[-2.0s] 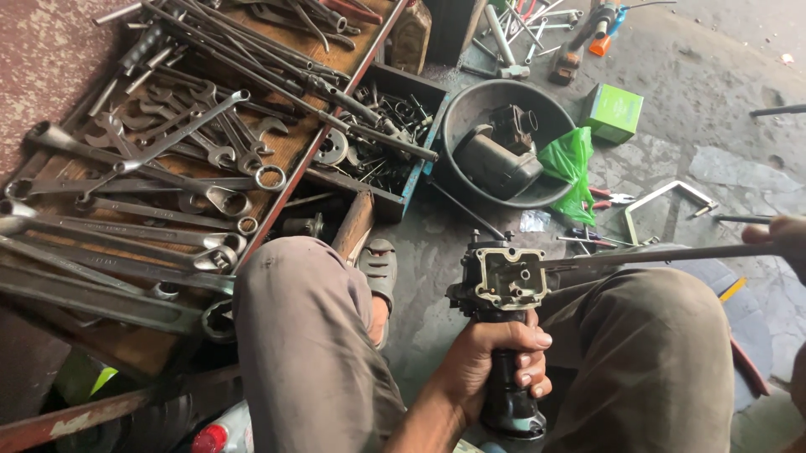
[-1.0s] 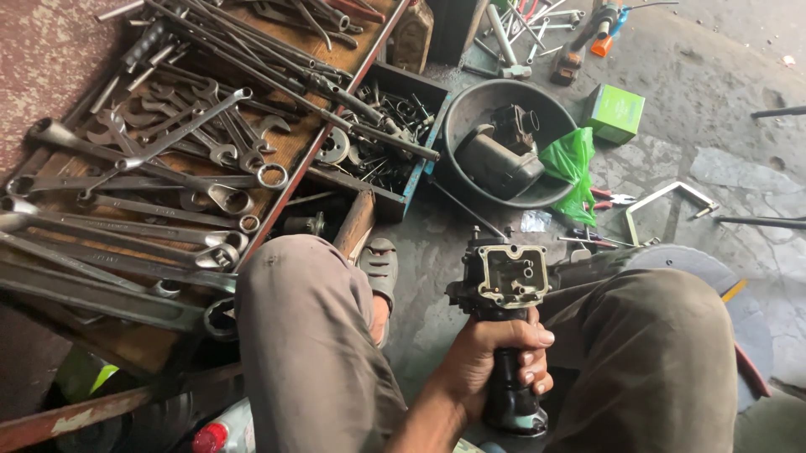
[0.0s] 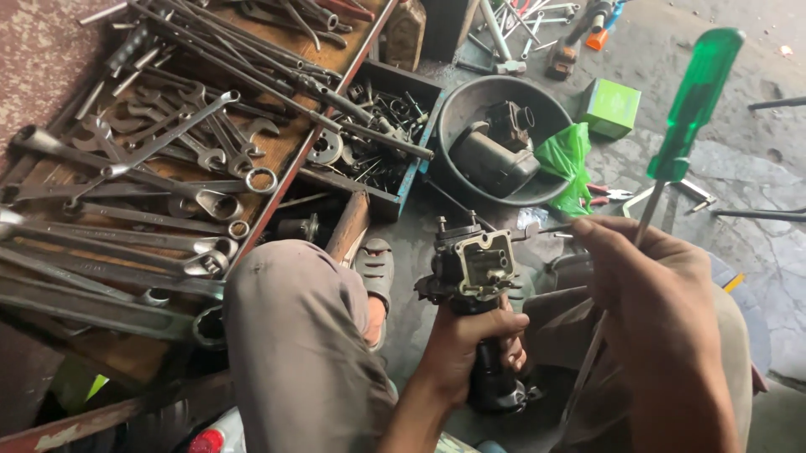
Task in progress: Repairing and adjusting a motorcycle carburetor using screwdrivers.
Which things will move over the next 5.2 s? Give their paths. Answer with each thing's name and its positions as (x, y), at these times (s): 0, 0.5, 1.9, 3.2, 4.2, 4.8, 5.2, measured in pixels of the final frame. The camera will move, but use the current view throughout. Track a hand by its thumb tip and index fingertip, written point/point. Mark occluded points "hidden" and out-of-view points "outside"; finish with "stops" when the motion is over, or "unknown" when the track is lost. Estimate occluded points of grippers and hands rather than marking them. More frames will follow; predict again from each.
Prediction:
carburetor body with black tube: (484, 302) (472, 299) (476, 299) (442, 290) (450, 278) (426, 267) (417, 257)
long green-handled screwdriver: (650, 211) (740, 216) (776, 268) outside (770, 248) (769, 233) outside
small brass carburetor jet: (550, 230) (650, 226) (709, 246) (728, 312) (681, 279) (666, 270) (745, 357)
left hand: (519, 318)/(505, 314) (505, 314)/(497, 312) (509, 315)/(497, 316) (476, 303)/(469, 296) (478, 298)/(470, 294) (452, 281)/(466, 294) (418, 333)/(435, 335)
right hand: (588, 231)/(579, 225) (695, 235)/(668, 218) (740, 260)/(708, 257) (755, 315)/(728, 291) (727, 294)/(684, 261) (719, 283)/(670, 251) (777, 334)/(744, 310)

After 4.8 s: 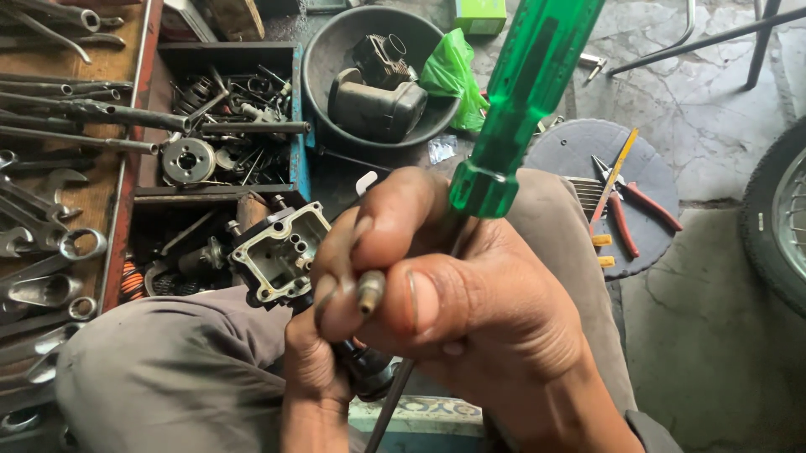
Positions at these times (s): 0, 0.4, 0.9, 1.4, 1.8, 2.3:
carburetor body with black tube: (296, 279) (304, 261) (306, 259) (280, 255) (256, 244) (263, 224)
long green-handled screwdriver: (481, 195) (512, 219) (515, 264) (469, 179) (469, 176) (453, 202)
small brass carburetor jet: (369, 292) (428, 421) (390, 293) (361, 193) (355, 191) (208, 416)
left hand: (330, 283)/(353, 288) (331, 339)/(352, 332) (334, 307)/(360, 290) (329, 287)/(358, 256) (330, 264)/(354, 236) (336, 237)/(365, 219)
right hand: (421, 296)/(392, 251) (470, 366)/(441, 335) (440, 383)/(421, 366) (427, 281)/(401, 246) (426, 290)/(384, 243) (362, 327)/(328, 254)

